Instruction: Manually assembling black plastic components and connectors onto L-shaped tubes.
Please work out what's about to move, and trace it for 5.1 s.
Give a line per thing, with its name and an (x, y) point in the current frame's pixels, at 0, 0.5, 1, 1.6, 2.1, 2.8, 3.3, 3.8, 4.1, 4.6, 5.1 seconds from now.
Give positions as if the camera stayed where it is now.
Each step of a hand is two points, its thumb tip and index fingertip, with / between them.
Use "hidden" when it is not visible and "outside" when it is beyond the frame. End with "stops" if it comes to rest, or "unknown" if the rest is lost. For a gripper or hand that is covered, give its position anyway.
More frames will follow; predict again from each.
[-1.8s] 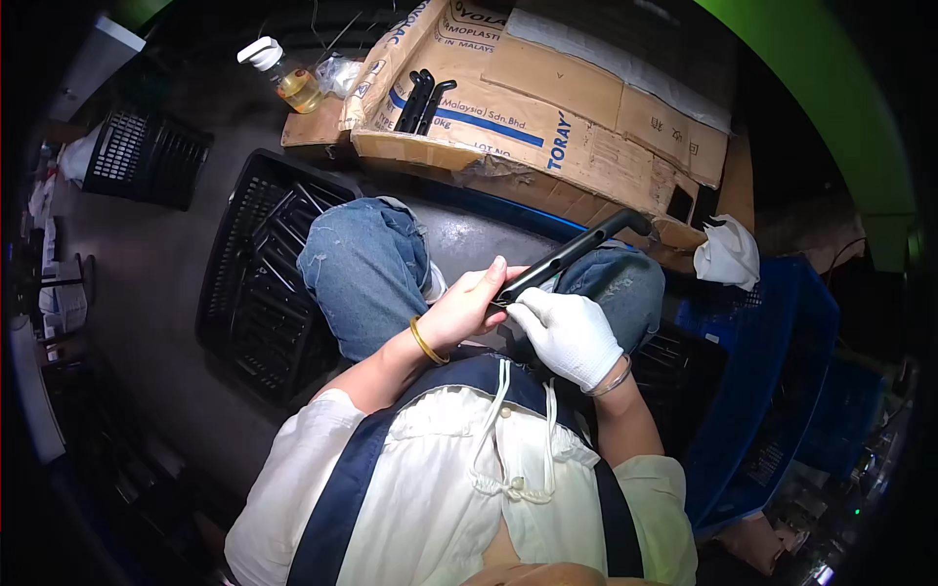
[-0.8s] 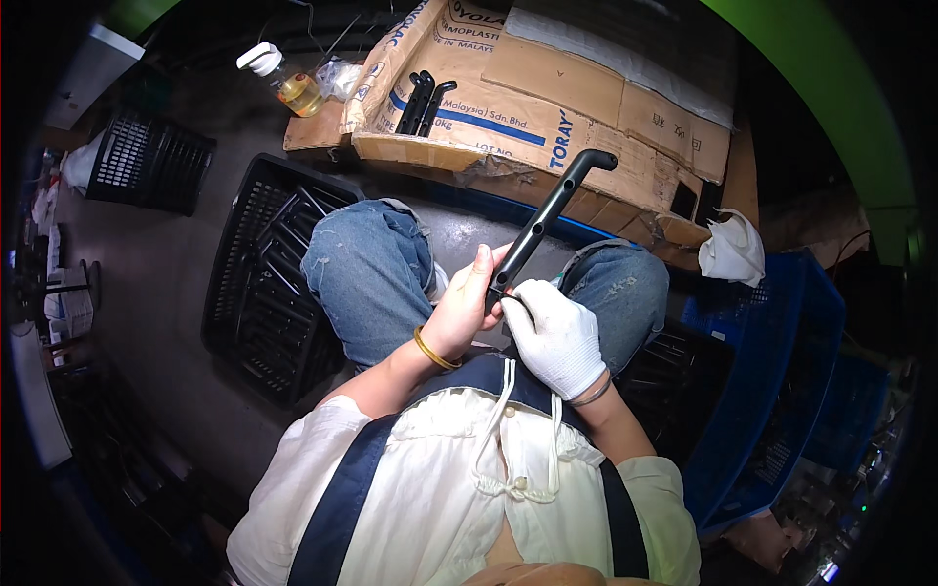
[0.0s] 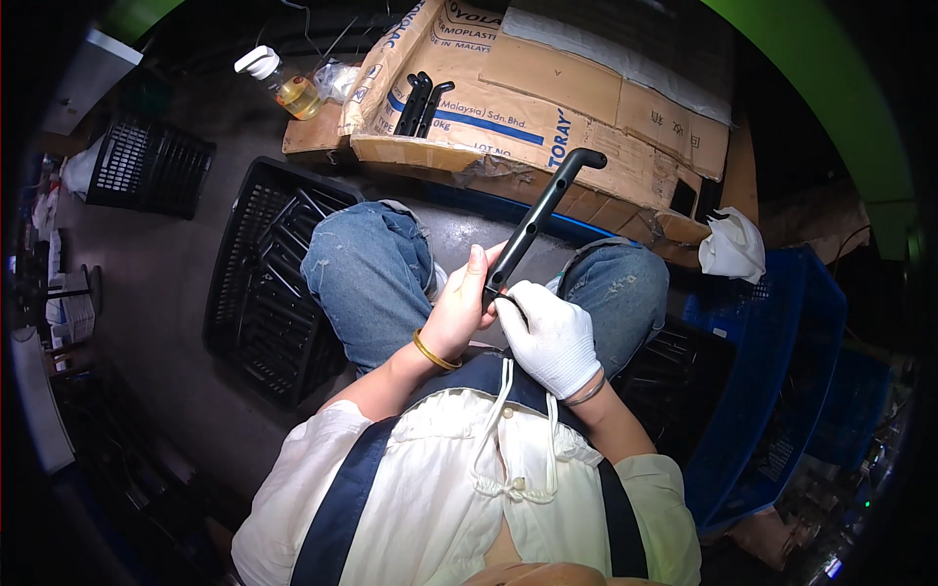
black L-shaped plastic tube: (535, 221) (540, 231) (536, 224) (550, 247) (515, 229) (514, 219) (506, 216) (508, 218) (507, 221) (523, 236) (489, 281)
small thin trimming blade: (506, 296) (507, 289) (557, 253) hidden hidden (509, 303) (508, 300) (507, 301) (507, 301) (585, 247) (549, 266)
left hand: (476, 243)/(513, 245) (486, 256)/(517, 256) (511, 295)/(519, 256) (501, 311)/(500, 270) (502, 291)/(515, 259) (498, 304)/(499, 241) (495, 304)/(491, 240) (496, 304)/(494, 246) (496, 304)/(491, 246) (500, 308)/(505, 260) (496, 294)/(506, 263)
right hand: (505, 303)/(510, 303) (510, 301)/(514, 304) (546, 258)/(548, 245) (535, 245)/(538, 240) (554, 266)/(537, 276) (512, 313)/(519, 321) (507, 312)/(517, 321) (508, 309)/(521, 315) (504, 312)/(516, 320) (567, 256)/(577, 239) (503, 271)/(493, 263)

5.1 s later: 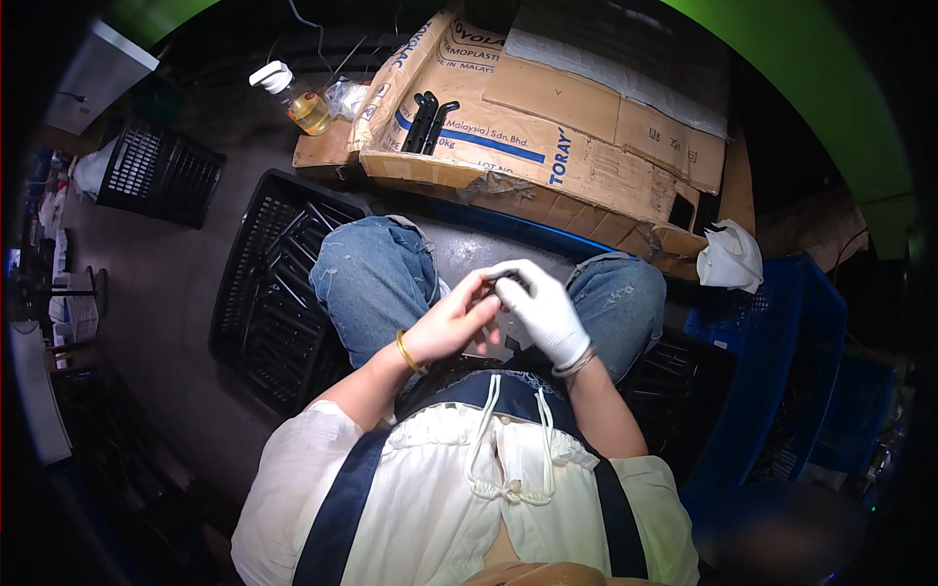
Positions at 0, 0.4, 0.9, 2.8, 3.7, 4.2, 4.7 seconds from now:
black L-shaped plastic tube: (490, 290) (495, 287) (496, 289) (474, 293) (469, 303) (466, 287) (433, 283)
small thin trimming blade: (546, 275) (517, 291) (515, 292) (485, 310) (490, 311) (519, 277) hidden
left hand: (496, 303)/(506, 274) (498, 289)/(513, 279) (505, 293)/(513, 284) (476, 314)/(465, 290) (484, 315)/(469, 296) (450, 311)/(448, 288) (392, 219)/(437, 233)
right hand: (503, 280)/(493, 273) (525, 299)/(520, 292) (520, 302)/(522, 294) (488, 321)/(489, 313) (494, 322)/(494, 323) (504, 289)/(501, 281) (473, 323)/(482, 308)

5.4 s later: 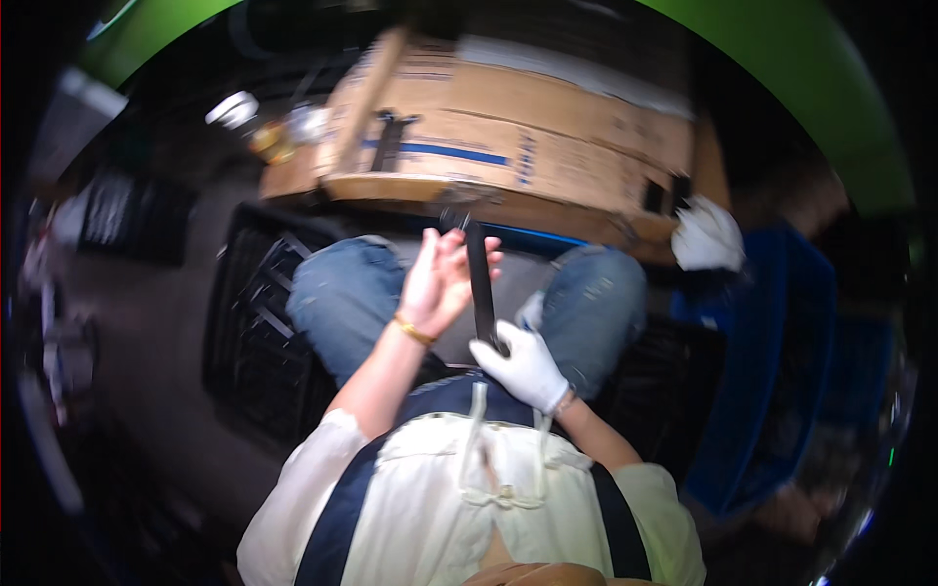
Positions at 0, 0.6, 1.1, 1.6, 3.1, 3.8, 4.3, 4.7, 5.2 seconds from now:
black L-shaped plastic tube: (394, 144) (394, 144) (394, 144) (394, 145) (473, 211) (493, 234) stops
small thin trimming blade: hidden hidden hidden hidden (502, 304) (479, 313) stops
left hand: (431, 230)/(473, 227) (426, 256)/(444, 254) (388, 167)/(392, 163) (396, 177)/(384, 176) (464, 274)/(470, 240) (462, 291)/(476, 253) (464, 295)/(476, 252) (463, 294)/(470, 253) (463, 295)/(467, 253)
right hand: (473, 347)/(485, 344) (619, 441)/(611, 447) (667, 366)/(670, 356) (609, 314)/(610, 305) (512, 314)/(508, 314) (486, 323)/(487, 329) stops

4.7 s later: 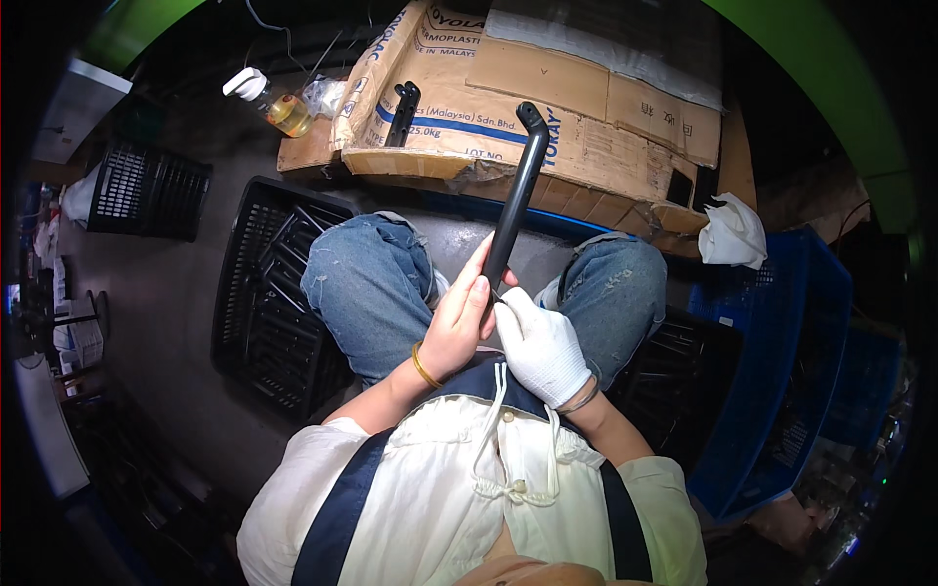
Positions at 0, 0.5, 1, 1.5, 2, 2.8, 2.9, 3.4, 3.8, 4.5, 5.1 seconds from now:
black L-shaped plastic tube: (511, 217) (514, 216) (500, 220) (537, 232) (545, 247) (553, 268) (550, 265) (553, 267) (548, 259) (522, 298) (491, 289)
small thin trimming blade: (497, 296) (498, 301) (510, 288) (508, 298) (507, 309) (502, 322) (501, 318) (500, 326) (496, 317) (502, 306) (508, 295)
left hand: (485, 278)/(493, 236) (484, 279)/(491, 236) (479, 276)/(489, 239) (503, 291)/(524, 278) (461, 261)/(519, 264) (469, 265)/(527, 282) (465, 263)/(526, 278) (469, 265)/(527, 282) (468, 267)/(523, 276) (506, 312)/(522, 309) (493, 293)/(506, 288)
right hand: (499, 312)/(504, 313) (505, 313)/(508, 316) (510, 301)/(516, 296) (525, 258)/(523, 259) (519, 317)/(525, 321) (509, 329)/(521, 330) (508, 326)/(517, 329) (509, 331)/(521, 330) (503, 326)/(516, 327) (555, 260)/(557, 262) (513, 306)/(513, 297)

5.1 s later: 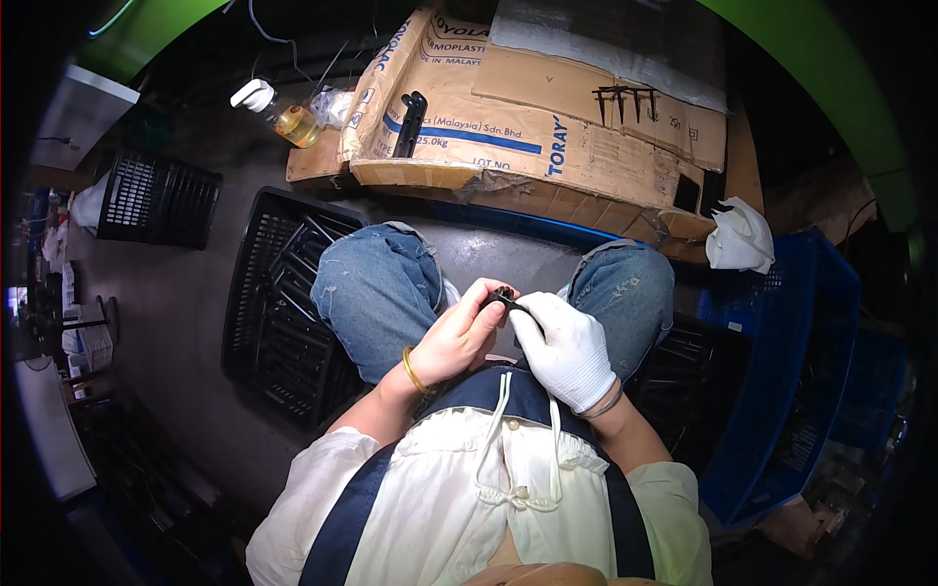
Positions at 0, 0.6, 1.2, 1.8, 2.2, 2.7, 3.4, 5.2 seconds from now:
black L-shaped plastic tube: (498, 299) (499, 311) (493, 292) (463, 275) (461, 276) (459, 275) (437, 300) hidden
black L-shaped plastic tube: (412, 126) (412, 126) (412, 126) (412, 126) (412, 126) (412, 126) (412, 126) (443, 86)
small thin trimming blade: (514, 305) hidden hidden (466, 309) (467, 313) (534, 269) hidden hidden
left hand: (500, 303)/(513, 297) (499, 310)/(506, 302) (474, 296)/(512, 281) (454, 313)/(463, 303) (460, 316)/(462, 307) (446, 366)/(453, 346) (379, 221)/(411, 240) (434, 114)/(421, 113)
right hand: (520, 316)/(520, 307) (545, 290)/(553, 293) (489, 305)/(480, 287) (476, 322)/(477, 313) (477, 327)/(478, 322) (527, 290)/(530, 294) (469, 342)/(483, 326) (698, 411)/(696, 413)

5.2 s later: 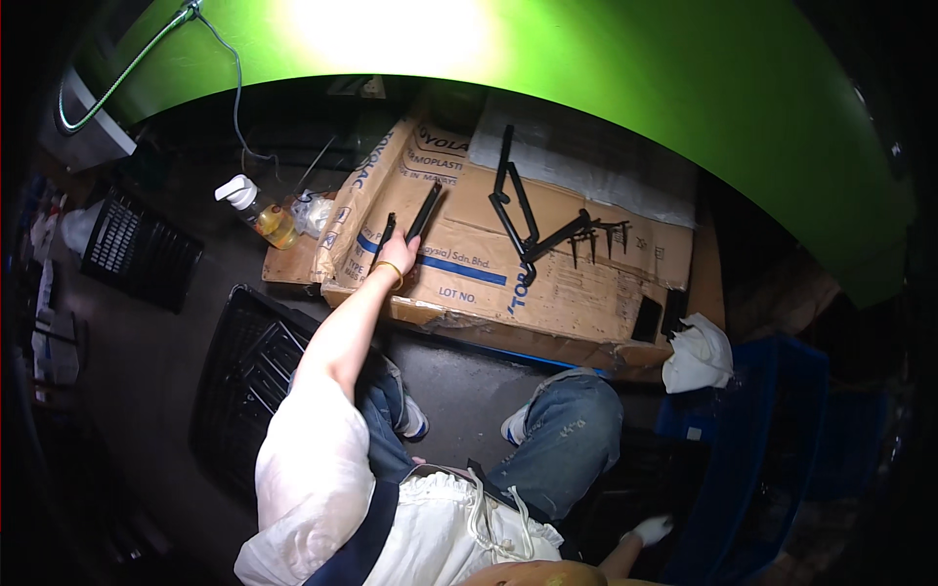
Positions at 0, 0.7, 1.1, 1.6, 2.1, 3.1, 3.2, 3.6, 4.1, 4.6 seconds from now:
black L-shaped plastic tube: (421, 217) (524, 392) (489, 367) (505, 402) (508, 405) (501, 400) (501, 401) (500, 396) (501, 397) (504, 377)
small thin trimming blade: hidden hidden (506, 417) (453, 461) (445, 463) (447, 467) (447, 468) (448, 462) (451, 458) (514, 424)
left hand: (412, 241)/(401, 239) (474, 470)/(496, 428) (441, 426)/(467, 402) (425, 423)/(473, 421) (429, 429)/(474, 425) (438, 435)/(470, 424) (438, 435)/(470, 424) (437, 432)/(470, 420) (437, 432)/(469, 419) (466, 460)/(460, 416)
right hand: (668, 515)/(668, 516) (514, 380)/(513, 386) (504, 430)/(498, 429) (463, 470)/(469, 467) (455, 471)/(463, 470) (455, 478)/(458, 475) (455, 478)/(458, 475) (449, 474)/(462, 477) (458, 471)/(463, 470) (484, 421)/(489, 421)

